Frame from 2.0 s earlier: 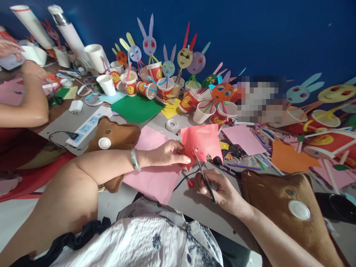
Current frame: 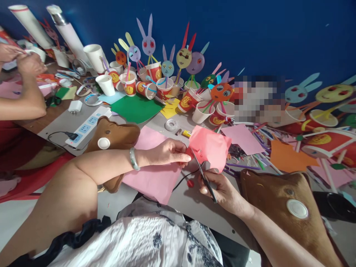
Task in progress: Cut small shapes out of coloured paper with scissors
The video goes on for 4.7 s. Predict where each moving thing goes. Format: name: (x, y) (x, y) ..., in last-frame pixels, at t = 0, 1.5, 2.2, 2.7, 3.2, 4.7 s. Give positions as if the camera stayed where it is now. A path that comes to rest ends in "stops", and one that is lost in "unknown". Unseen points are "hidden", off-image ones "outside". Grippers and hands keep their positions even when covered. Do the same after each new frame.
red paper sheet: (209, 147) (214, 155) (214, 158) (213, 162) (208, 158) (203, 158)

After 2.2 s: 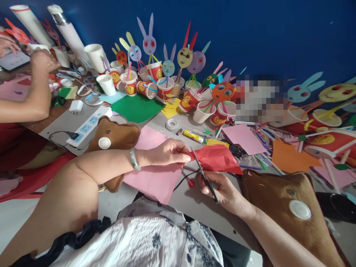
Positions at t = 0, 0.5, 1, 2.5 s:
red paper sheet: (215, 159) (214, 163) (209, 159) (204, 158)

